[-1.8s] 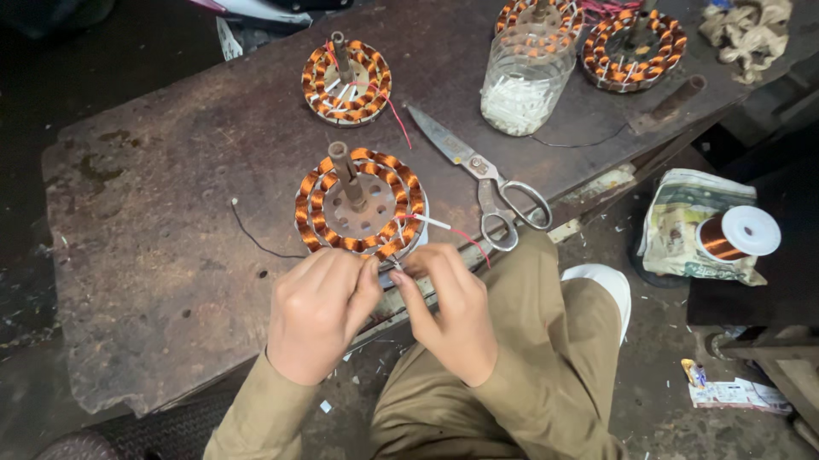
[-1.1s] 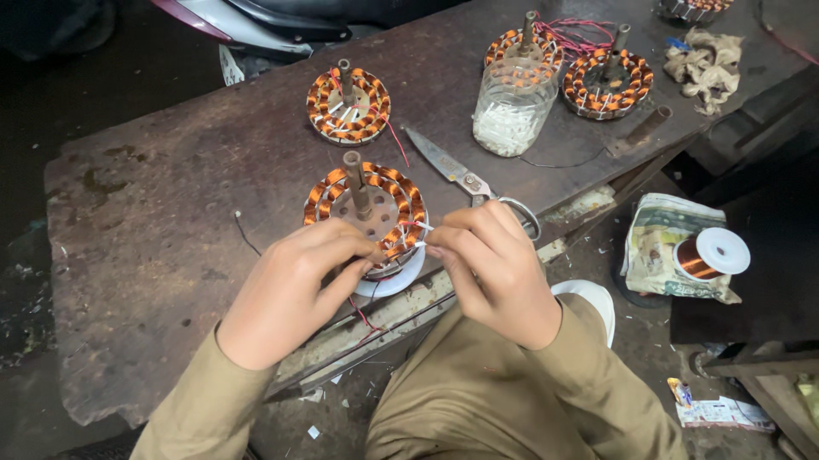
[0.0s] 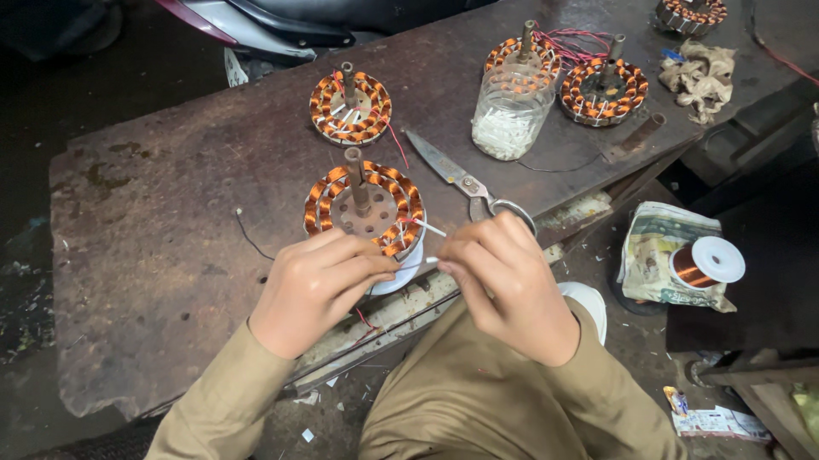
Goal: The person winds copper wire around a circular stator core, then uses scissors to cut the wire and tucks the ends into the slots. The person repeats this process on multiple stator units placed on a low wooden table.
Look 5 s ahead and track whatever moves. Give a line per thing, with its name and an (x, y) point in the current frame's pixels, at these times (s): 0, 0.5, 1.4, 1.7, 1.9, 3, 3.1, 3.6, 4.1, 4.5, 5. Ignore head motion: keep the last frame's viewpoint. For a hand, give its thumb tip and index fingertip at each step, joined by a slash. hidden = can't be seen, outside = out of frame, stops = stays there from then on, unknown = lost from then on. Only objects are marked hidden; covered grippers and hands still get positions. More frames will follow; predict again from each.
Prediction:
left hand: (378, 280)/(389, 267) (385, 285)/(384, 273) (378, 273)/(372, 262) (371, 264)/(375, 235) (376, 254)/(380, 221) (321, 250)/(320, 224) (328, 245)/(330, 224) (350, 247)/(372, 229) (349, 241)/(376, 229) (328, 222)/(324, 219) (321, 225)/(298, 197)
right hand: (447, 268)/(445, 255) (426, 286)/(423, 274) (410, 271)/(426, 264) (402, 273)/(420, 266) (426, 293)/(427, 265) (418, 310)/(390, 281) (418, 312)/(391, 286) (409, 307)/(382, 277) (401, 297)/(387, 279) (420, 248)/(397, 223) (356, 218)/(360, 202)

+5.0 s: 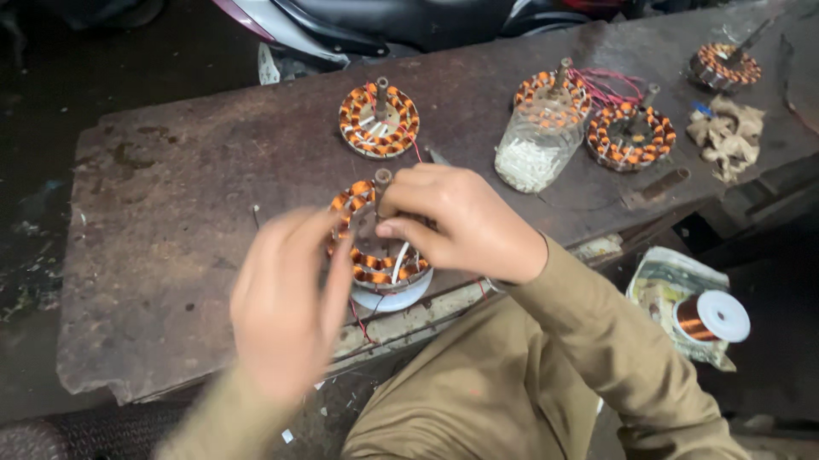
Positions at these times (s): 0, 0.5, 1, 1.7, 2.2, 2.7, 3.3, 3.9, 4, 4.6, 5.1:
copper-wound stator with shaft: (375, 235) (374, 240) (390, 240) (409, 234) (415, 241) (411, 248) (399, 237) (384, 237) stops
left hand: (346, 241)/(329, 212) (401, 272)/(395, 270) (386, 293)/(389, 311) (390, 291)/(394, 298) (394, 284)/(386, 303) (394, 284)/(375, 309) (419, 268)/(409, 243) (430, 276)/(432, 255) (428, 276)/(433, 257) (430, 265)/(431, 259) (422, 272)/(419, 253)
right hand: (380, 237)/(386, 222) (388, 238)/(393, 221) (410, 200)/(422, 191) (429, 182)/(439, 171) (431, 180)/(443, 172) (403, 139)/(421, 142) (460, 281)/(456, 269) (470, 268)/(469, 258) (471, 261)/(468, 251) (477, 262)/(464, 250) (463, 260)/(467, 249)

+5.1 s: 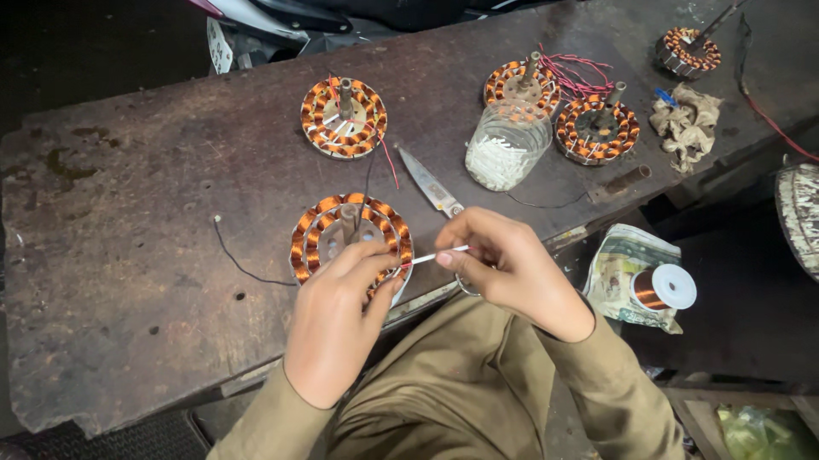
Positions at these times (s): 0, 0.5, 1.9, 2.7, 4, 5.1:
left hand: (399, 280)/(395, 260) (398, 278)/(392, 262) (392, 263)/(379, 266) (386, 269)/(372, 269) (393, 279)/(394, 268) (396, 285)/(387, 273)
right hand: (441, 264)/(445, 251) (431, 257)/(441, 251) (401, 270)/(402, 264) (398, 270)/(404, 267) (433, 278)/(429, 258) (424, 280)/(425, 263)

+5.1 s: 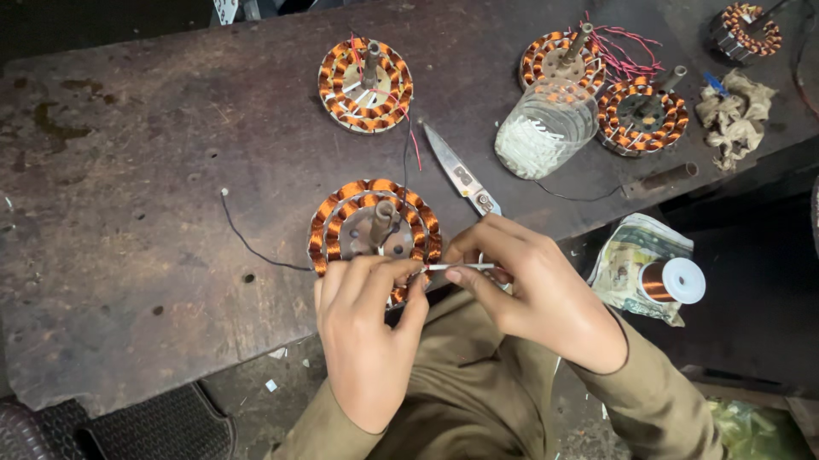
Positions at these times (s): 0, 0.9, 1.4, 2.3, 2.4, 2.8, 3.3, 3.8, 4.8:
left hand: (421, 282)/(413, 269) (418, 283)/(411, 264) (417, 288)/(415, 266) (419, 308)/(402, 265) (410, 310)/(396, 267) (397, 315)/(390, 261) (383, 275)/(392, 245) (391, 291)/(393, 272) (417, 294)/(407, 311)
right hand: (453, 280)/(455, 261) (448, 268)/(451, 257) (444, 275)/(441, 266) (495, 322)/(477, 297) (497, 338)/(481, 308) (490, 353)/(472, 315) (452, 339)/(430, 310) (400, 260)/(400, 250) (424, 189)/(431, 208)

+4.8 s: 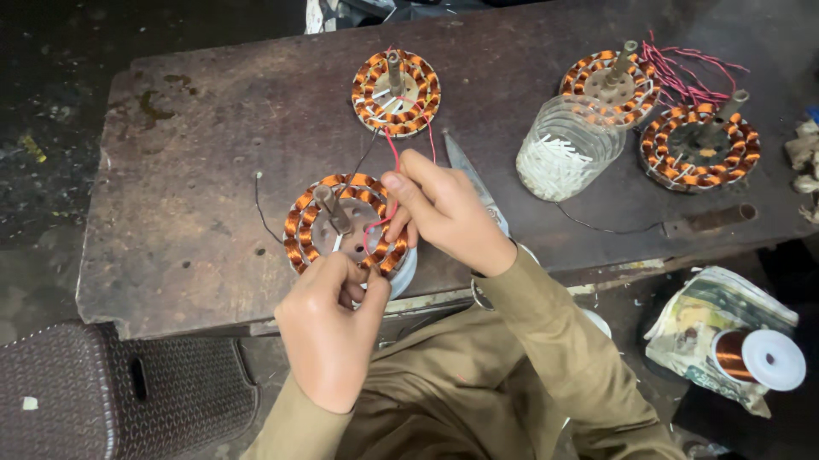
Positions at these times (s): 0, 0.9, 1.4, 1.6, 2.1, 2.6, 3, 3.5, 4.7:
copper-wound stator with shaft: (348, 230) (355, 237) (360, 237) (361, 233) (347, 229) (292, 224) (283, 219) (286, 217) (295, 215)
left hand: (374, 278)/(357, 290) (378, 262)/(363, 271) (339, 259)/(353, 242) (337, 253)/(348, 237) (326, 238)/(347, 220) (260, 248)/(265, 228) (258, 269)/(270, 248) (259, 247)/(267, 228) (276, 247)/(289, 230)
right hand: (389, 180)/(401, 200) (379, 154)/(394, 163) (365, 172)/(372, 165) (372, 181)/(376, 169) (355, 208)/(361, 197) (321, 237)/(287, 226) (317, 232)/(283, 226) (320, 231)/(298, 222) (326, 226)/(306, 216)

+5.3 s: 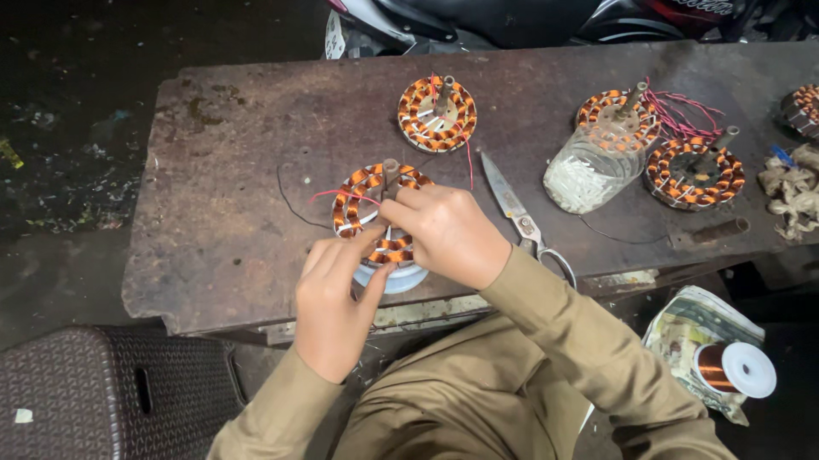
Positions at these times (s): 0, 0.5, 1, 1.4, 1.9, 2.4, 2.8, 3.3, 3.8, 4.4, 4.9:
copper-wound stator with shaft: (384, 215) (388, 224) (398, 232) (398, 213) (389, 214) stops
short black wire piece: (623, 240) (623, 240) (623, 240) (623, 240) (623, 240) (594, 238) (619, 291) (657, 370) (640, 366) (646, 380) (585, 324)
left hand: (389, 269)/(377, 229) (385, 274)/(390, 233) (373, 241)/(374, 222) (398, 223)/(388, 220) (321, 251)/(316, 241) (298, 275)/(297, 268) (637, 118)/(647, 116) (616, 140)/(619, 132) (613, 143)/(614, 138) (603, 129)/(606, 122) (576, 264)/(597, 266)
right hand: (409, 233)/(390, 215) (408, 228)/(386, 212) (425, 227)/(408, 204) (427, 231)/(432, 191) (488, 228)/(497, 211) (604, 252)/(612, 244) (670, 284)/(668, 283) (675, 370)/(668, 366) (654, 362)/(647, 357) (667, 373)/(656, 366) (588, 349)/(587, 344)

